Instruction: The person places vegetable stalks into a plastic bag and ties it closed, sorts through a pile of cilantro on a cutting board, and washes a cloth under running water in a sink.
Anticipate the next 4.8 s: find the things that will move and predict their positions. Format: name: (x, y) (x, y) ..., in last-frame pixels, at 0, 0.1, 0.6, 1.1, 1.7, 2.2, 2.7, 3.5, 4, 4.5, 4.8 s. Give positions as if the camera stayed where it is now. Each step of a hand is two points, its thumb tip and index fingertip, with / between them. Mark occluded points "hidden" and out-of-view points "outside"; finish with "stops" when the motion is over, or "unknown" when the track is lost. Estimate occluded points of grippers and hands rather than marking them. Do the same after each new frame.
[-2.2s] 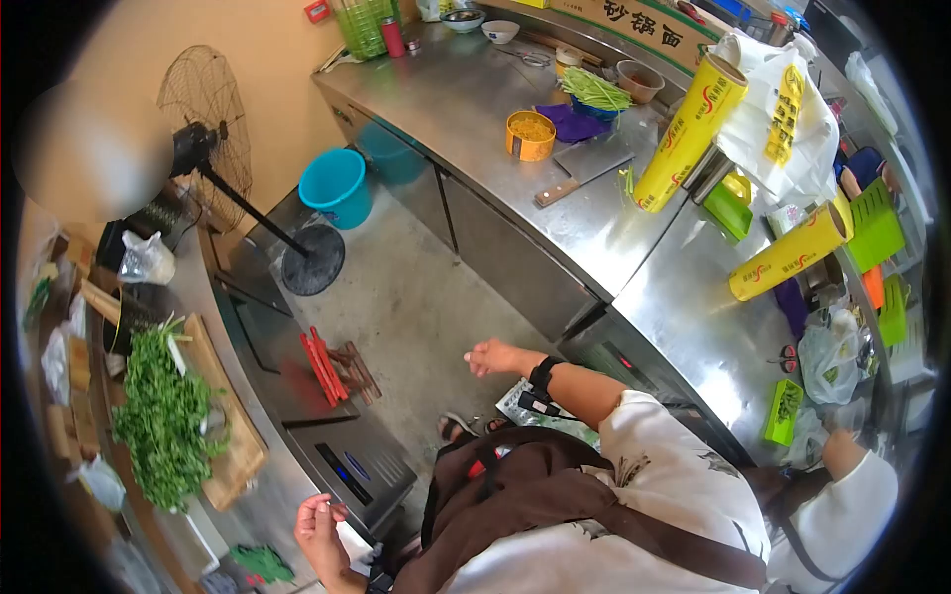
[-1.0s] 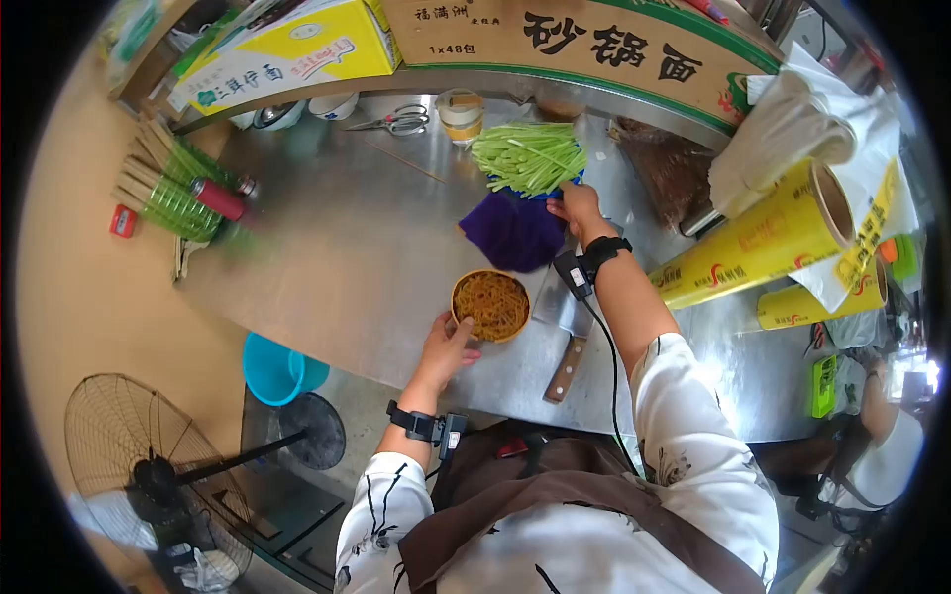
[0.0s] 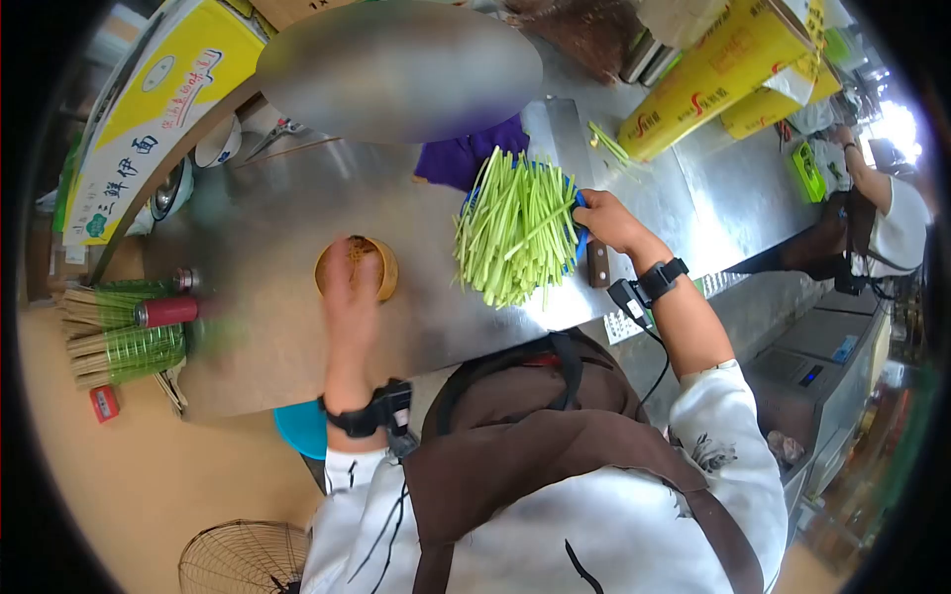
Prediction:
blue plastic basket: (530, 226) (528, 235) (546, 239) stops
white plastic bag with yellow print: hidden hidden hidden (797, 25) (792, 46) (798, 83) (798, 281) (580, 231) (609, 132) (575, 103) (609, 98)
large bunch of celery stalks: (516, 227) (514, 238) (522, 234) (529, 242) (530, 250) stops
left hand: (373, 256)/(346, 234) (453, 235)/(419, 206) (514, 226)/(468, 200) (493, 228)/(479, 206) (478, 219)/(462, 191) (468, 225)/(457, 193) (680, 312)/(720, 231) (461, 155)/(477, 148) (601, 227)/(591, 186) (574, 208)/(555, 183) (593, 144)/(555, 126)
right hand: (575, 208)/(564, 208) (570, 218)/(563, 218) (558, 232)/(566, 218) (786, 90)/(797, 95) (794, 105)/(791, 104) (781, 161)/(771, 156) (688, 342)/(704, 298) (646, 276)/(632, 270) (641, 199)/(639, 184) (599, 162)/(614, 144) (589, 176)/(581, 144)

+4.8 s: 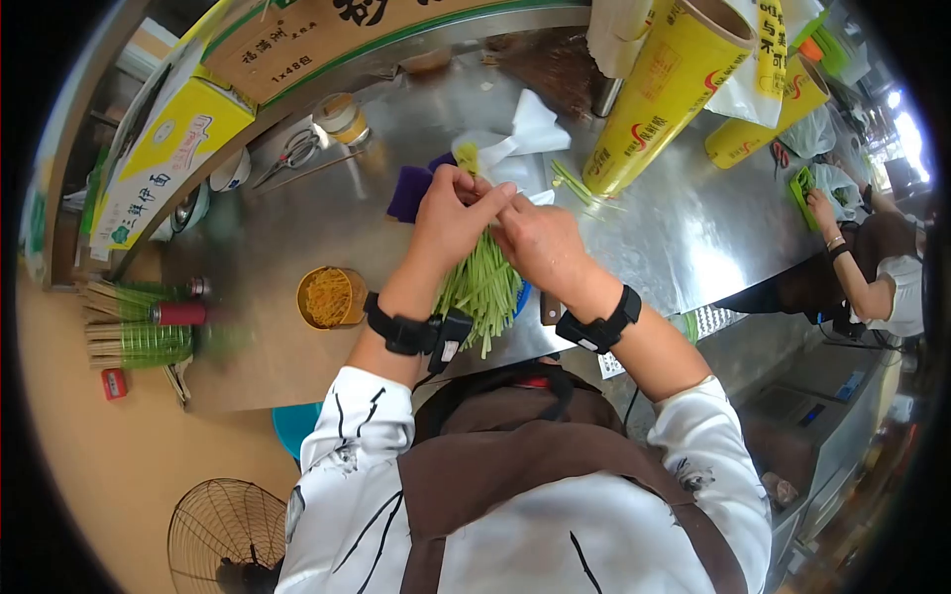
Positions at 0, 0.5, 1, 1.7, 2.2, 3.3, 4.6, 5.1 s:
white plastic bag with yellow print: (510, 148) (518, 182) (481, 175) (400, 191) (355, 300) (387, 297) (395, 274) (377, 272)
large bunch of celery stalks: (483, 293) (483, 293) (483, 293) (483, 293) (483, 293) (460, 294) (504, 170) (353, 251)
left hand: (505, 193)/(478, 176) (522, 222)/(501, 199) (443, 169)/(434, 169) (259, 237)/(266, 230) (238, 343)/(238, 337) (362, 372)/(335, 358) (346, 320)/(358, 311) (333, 297)/(356, 287)
right hand: (508, 222)/(498, 193) (501, 277)/(477, 257) (510, 231)/(520, 191) (487, 160)/(497, 167) (514, 241)/(456, 221) (480, 276)/(435, 270) (472, 239)/(467, 204) (330, 288)/(328, 265)

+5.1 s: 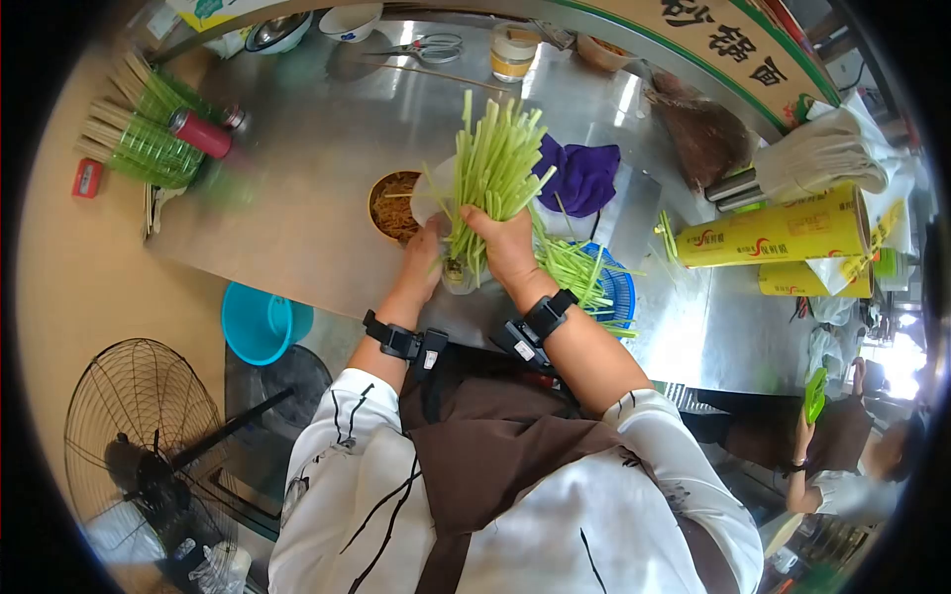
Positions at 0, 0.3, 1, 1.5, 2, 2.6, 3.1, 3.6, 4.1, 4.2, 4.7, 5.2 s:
white plastic bag with yellow print: (443, 208) (441, 209) (456, 186) (435, 233) (477, 212) (477, 212) (477, 212) (487, 222) (467, 222) (469, 226) (452, 233) (439, 234)
large bunch of celery stalks: (490, 181) (487, 183) (419, 213) (457, 202) (471, 221) stops
smaller bunch of celery stalks: (574, 273) (574, 273) (574, 273) (574, 273) (574, 273) (568, 279) (567, 277) (566, 283) (603, 282) (616, 279) (477, 220) (461, 206)
left hand: (428, 212)/(450, 215) (393, 203)/(399, 197) (354, 189)/(372, 183) (347, 239)/(376, 227) (378, 131)/(379, 112) (402, 142)/(402, 133) (538, 202)/(541, 194) (480, 191)/(468, 147) (412, 210)/(411, 180) (411, 224)/(416, 192) (385, 227)/(388, 220) (338, 261)/(347, 242)
right hand: (467, 204)/(474, 180) (456, 209)/(475, 183) (438, 236)/(446, 194) (489, 207)/(485, 160) (522, 222)/(520, 188) (565, 323)/(581, 246) (561, 312)/(585, 250) (570, 291)/(581, 264) (587, 296)/(598, 264) (590, 297)/(599, 262) (483, 242)/(484, 200) (484, 217)/(479, 187)

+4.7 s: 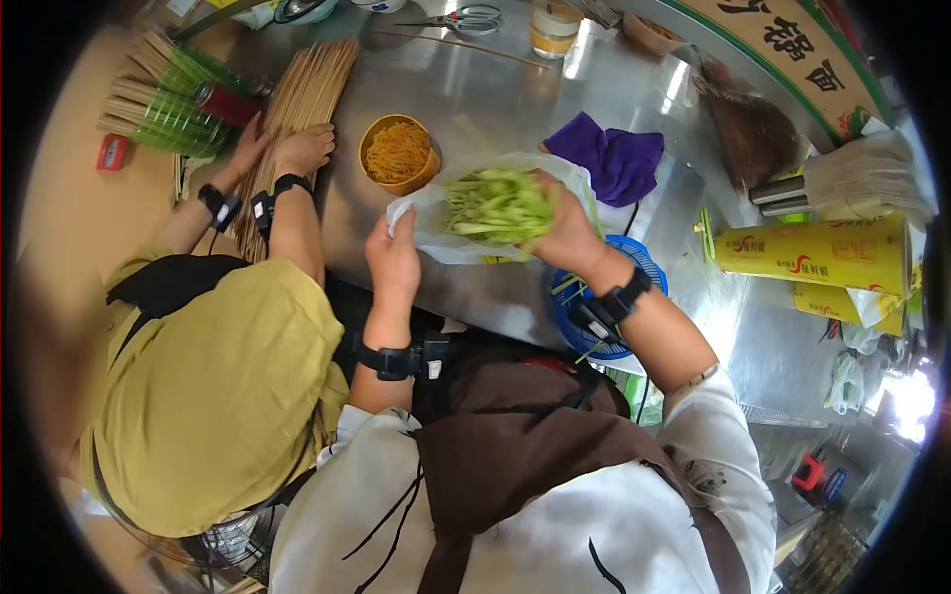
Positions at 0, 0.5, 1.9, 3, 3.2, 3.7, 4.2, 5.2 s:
white plastic bag with yellow print: (483, 212) (468, 214) (485, 216) (502, 209) (506, 207) (494, 210) (482, 215) (477, 210)
smaller bunch of celery stalks: (502, 206) (492, 187) hidden hidden hidden hidden hidden hidden
small handful of thin celery stalks: hidden (592, 322) (598, 285) (555, 278) (558, 276) (583, 261) (616, 202) hidden
few short celery pieces: (706, 235) (706, 235) (706, 235) (706, 235) (706, 235) (706, 235) (706, 235) (722, 274)
left hand: (407, 207)/(411, 198) (351, 245)/(362, 224) (402, 238)/(411, 225) (398, 266)/(406, 254) (396, 266)/(406, 253) (385, 262)/(385, 241) (375, 258)/(378, 237) (403, 226)/(408, 214)
right hand: (508, 229)/(512, 185) (515, 200)/(511, 168) (622, 302)/(620, 265) (568, 300)/(573, 247) (572, 282)/(574, 251) (590, 264)/(585, 237) (635, 216)/(644, 193) (713, 287)/(721, 288)

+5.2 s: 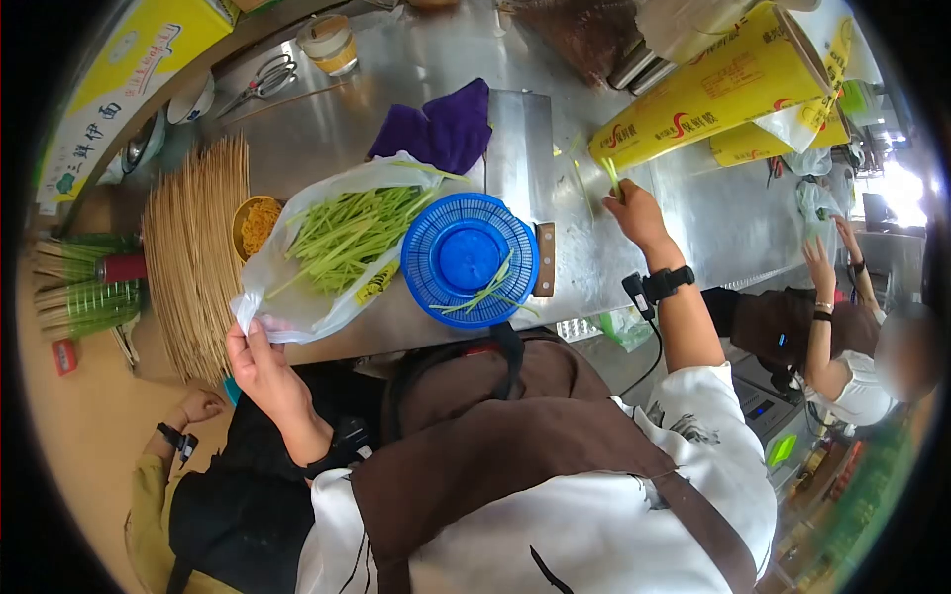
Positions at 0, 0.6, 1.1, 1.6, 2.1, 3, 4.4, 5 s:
white plastic bag with yellow print: (342, 249) (334, 261) (319, 273) (321, 271) (308, 277) (303, 269) (283, 228) (262, 397)
large bunch of celery stalks: (354, 233) (354, 233) (354, 233) (354, 233) (354, 233) (354, 233) (317, 206) (266, 416)
few short celery pieces: (611, 177) (476, 268) (438, 315) (471, 340) (428, 277) hidden hidden hidden
left hand: (251, 320)/(253, 306) (246, 329)/(249, 320) (248, 332)/(249, 322) (251, 331)/(251, 321) (240, 321)/(249, 308) (222, 323)/(233, 306) (150, 273)/(178, 238) (91, 472)/(78, 388)
right hand: (605, 196)/(616, 192) (504, 278)/(496, 265) (462, 314)/(452, 308) (492, 318)/(474, 318) (447, 294)/(437, 284) (447, 180)/(449, 165) (406, 59)/(399, 46) (490, 252)/(484, 206)

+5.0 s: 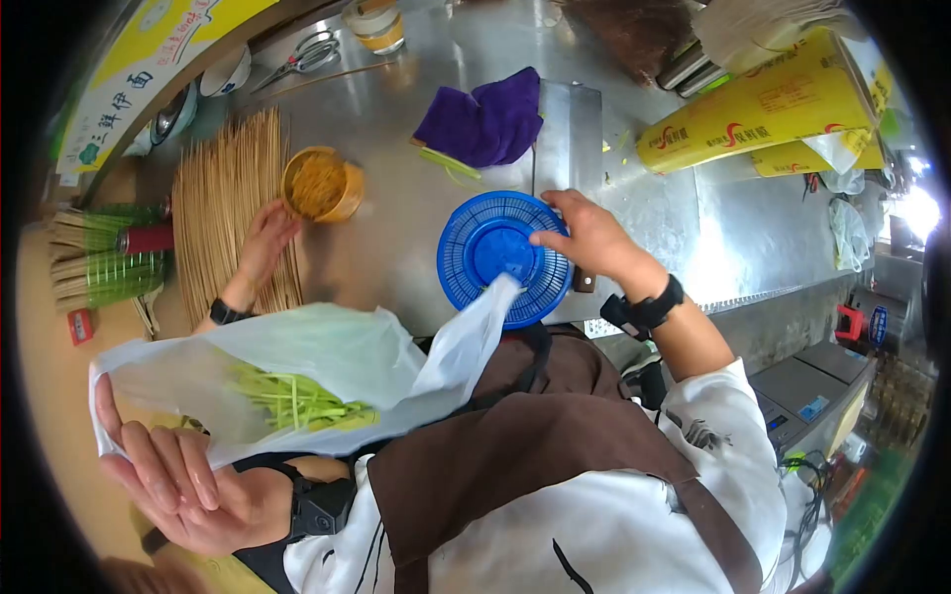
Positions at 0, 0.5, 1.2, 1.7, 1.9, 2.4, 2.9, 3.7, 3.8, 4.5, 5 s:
blue plastic basket: (504, 257) (496, 76) (481, 67) stops
white plastic bag with yellow print: (305, 383) (319, 338) (352, 315) (386, 295) (389, 291) (396, 287) (410, 288) (433, 290) (431, 293) (386, 309) (328, 333)
large bunch of celery stalks: (302, 399) (320, 336) (340, 331) hidden hidden hidden hidden hidden hidden hidden (334, 298)
pair of celery stalks: (449, 162) (449, 162) (439, 177) (363, 212) (358, 222) (380, 227) (399, 226) (356, 227) (357, 237) (337, 309) (281, 328)
single thin celery stalk: hidden (532, 229) (532, 229) (532, 229) (532, 229) (532, 229) (532, 229) (532, 229) (532, 229) (468, 197) (365, 280)
left hand: (107, 462)/(96, 372) (146, 433)/(150, 358) (248, 318)/(242, 296) (388, 216)/(387, 205) (369, 211)/(375, 200) (385, 212)/(397, 209) (388, 215)/(399, 213) (357, 217)/(363, 212) (358, 222)/(364, 215) (340, 298)/(331, 270) (280, 318)/(259, 284)
right hand: (540, 245)/(536, 197) (549, 78)/(555, 81) (472, 185)/(470, 178) (408, 225)/(409, 201) (409, 235)/(411, 215) (427, 238)/(427, 231) (441, 212)/(445, 219) (738, 313)/(749, 307) (732, 293)/(737, 285) (479, 190)/(478, 179) (353, 290)/(359, 280)

